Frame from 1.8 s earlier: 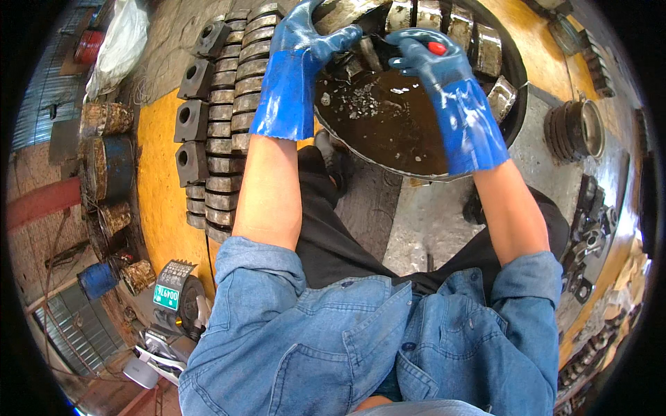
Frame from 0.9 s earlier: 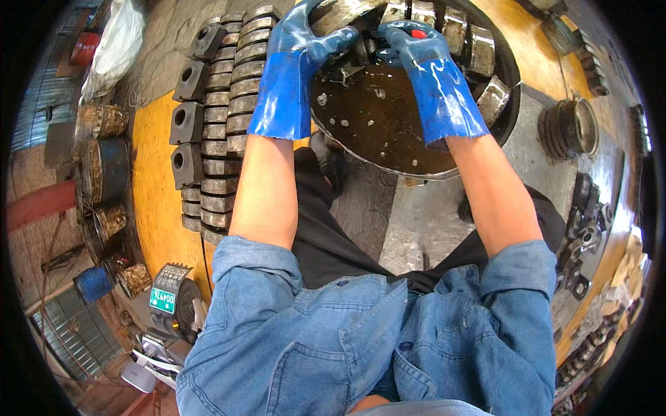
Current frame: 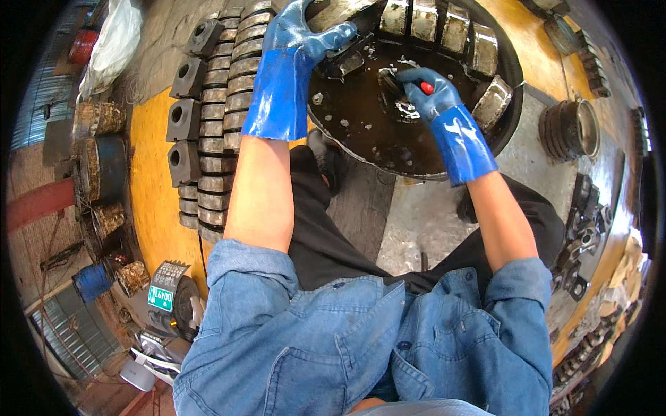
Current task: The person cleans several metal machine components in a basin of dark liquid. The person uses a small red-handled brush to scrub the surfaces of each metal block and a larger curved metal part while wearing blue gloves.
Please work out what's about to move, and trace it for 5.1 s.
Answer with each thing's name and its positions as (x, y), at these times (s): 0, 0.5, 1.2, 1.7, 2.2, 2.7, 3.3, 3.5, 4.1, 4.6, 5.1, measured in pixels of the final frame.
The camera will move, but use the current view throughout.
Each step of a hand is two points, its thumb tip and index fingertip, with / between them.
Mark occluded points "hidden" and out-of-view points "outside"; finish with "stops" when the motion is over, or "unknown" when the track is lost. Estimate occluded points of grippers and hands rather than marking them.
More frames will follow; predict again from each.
black brush with red-tipped handle: (408, 84) (409, 37) (380, 38) (386, 38) (416, 88) (371, 75) (369, 72) (375, 64) (371, 63) (387, 32) (393, 25)
right hand: (403, 86)/(397, 78) (389, 28)/(382, 23) (371, 32)/(364, 25) (374, 34)/(368, 22) (411, 92)/(408, 83) (362, 78)/(354, 61) (369, 79)/(355, 67) (377, 68)/(363, 53) (376, 67)/(363, 55) (376, 25)/(368, 26) (384, 16)/(384, 23)

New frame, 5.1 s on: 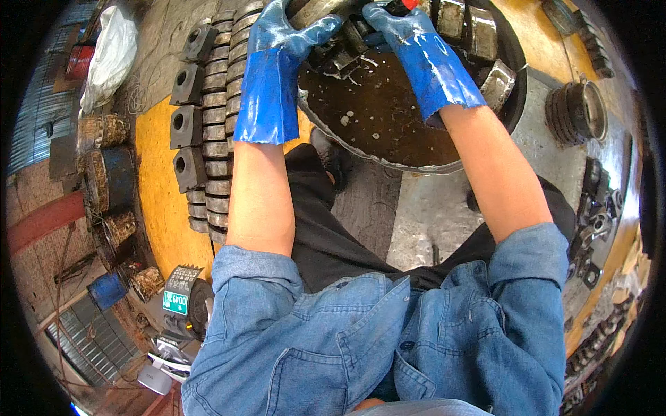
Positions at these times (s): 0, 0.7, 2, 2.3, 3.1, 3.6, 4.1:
black brush with red-tipped handle: (387, 15) (372, 12) (390, 26) (391, 19) (363, 41) (379, 26) (368, 38)
left hand: (344, 18)/outside (339, 18)/outside (340, 17)/outside (340, 20)/outside (327, 16)/outside unknown
right hand: (377, 7)/(378, 13) (355, 20)/(367, 18) (373, 33)/(368, 19) (370, 21)/(365, 15) (354, 36)/(345, 14) (357, 14)/(355, 14) (365, 10)/(347, 5)

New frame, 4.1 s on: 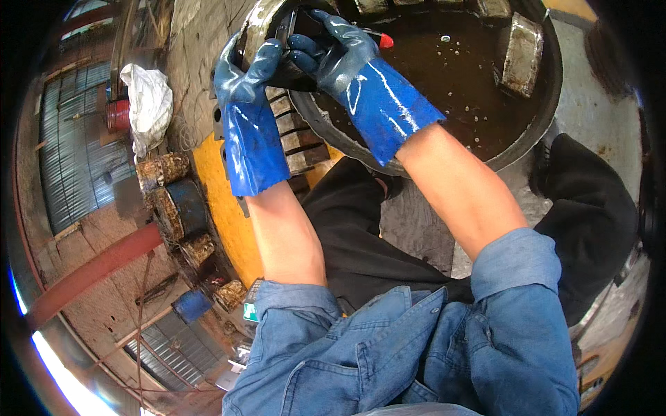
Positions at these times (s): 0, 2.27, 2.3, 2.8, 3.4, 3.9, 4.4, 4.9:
black brush with red-tipped handle: (352, 42) (423, 61) (416, 63) (363, 43) (361, 30) (342, 54) (382, 15) (423, 64)
right hand: (332, 14)/(314, 15) (414, 65)/(405, 58) (407, 66)/(396, 56) (354, 39)/(335, 31) (338, 42)/(336, 34) (326, 68)/(320, 58) (353, 27)/(352, 20) (415, 69)/(410, 59)

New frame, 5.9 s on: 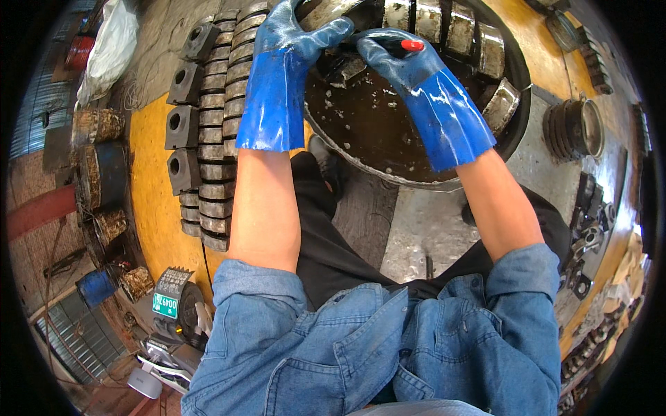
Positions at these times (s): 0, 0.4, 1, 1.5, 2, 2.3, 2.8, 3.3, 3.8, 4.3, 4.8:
black brush with red-tipped handle: (389, 46) (401, 31) (405, 26) (395, 21) (382, 53) (365, 62) (414, 36) (412, 49) (411, 82) (363, 56) (365, 38)
left hand: (349, 24)/outside (349, 24)/outside (350, 20)/outside (349, 20)/outside (349, 24)/outside (346, 26)/outside (349, 25)/outside (347, 25)/outside (349, 25)/outside (322, 19)/outside (320, 25)/(296, 1)
right hand: (361, 47)/(361, 37) (372, 19)/(375, 8) (366, 19)/(374, 11) (369, 21)/(376, 23) (357, 53)/(358, 39) (351, 60)/(350, 47) (389, 34)/(387, 24) (408, 40)/(397, 37) (399, 82)/(392, 72) (341, 55)/(342, 40) (344, 35)/(345, 23)

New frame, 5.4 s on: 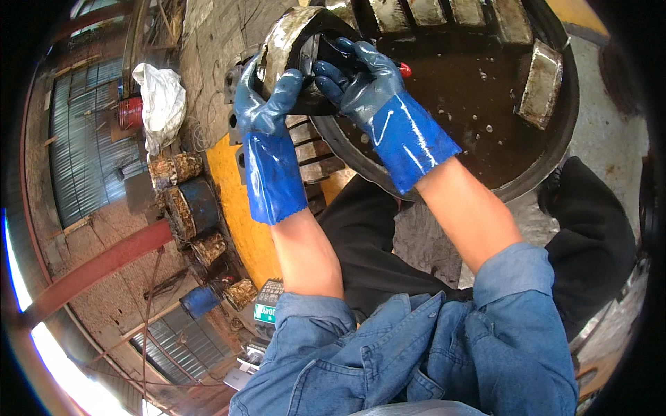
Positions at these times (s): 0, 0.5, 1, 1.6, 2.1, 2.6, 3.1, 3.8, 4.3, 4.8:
black brush with red-tipped handle: (364, 67) (344, 54) (351, 58) (348, 25) (437, 78) (378, 124) (395, 115) (367, 123) (364, 100) (385, 43)
large curved metal part: (305, 55) (304, 53) (301, 63) (309, 60) (318, 58) (314, 63) (314, 60) (317, 56) stops
left hand: (297, 74)/(269, 54) (308, 71)/(272, 48) (316, 70)/(280, 38) (315, 64)/(278, 38) (321, 60)/(278, 40) (316, 61)/(272, 44) (325, 67)/(283, 43) (330, 82)/(287, 49) (334, 79)/(287, 46) (339, 76)/(289, 41)
right hand: (360, 43)/(340, 40) (327, 74)/(322, 65) (329, 63)/(323, 45) (326, 44)/(327, 40) (419, 85)/(424, 80) (366, 130)/(349, 120) (380, 116)/(358, 106) (361, 120)/(342, 104) (356, 99)/(334, 81) (350, 50)/(343, 43)

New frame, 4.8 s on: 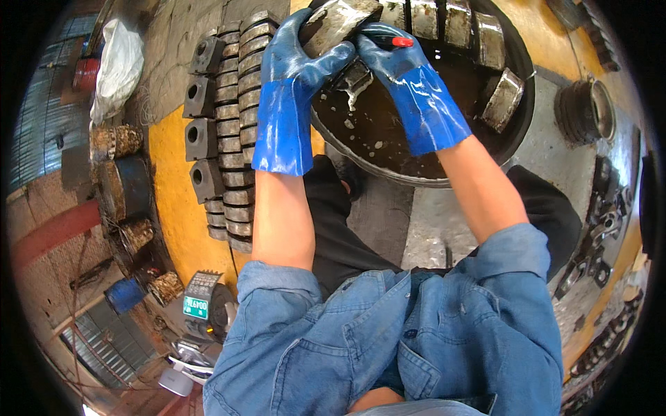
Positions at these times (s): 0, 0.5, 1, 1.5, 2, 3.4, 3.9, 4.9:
black brush with red-tipped handle: (382, 42) (385, 24) (394, 32) (392, 41) (401, 44) (396, 48) (397, 45) (399, 55)
right hand: (352, 39)/(346, 33) (363, 28)/(363, 26) (371, 35)/(371, 35) (359, 48)/(362, 39) (374, 43)/(376, 36) (379, 50)/(377, 43) (371, 49)/(369, 38) (385, 56)/(383, 46)

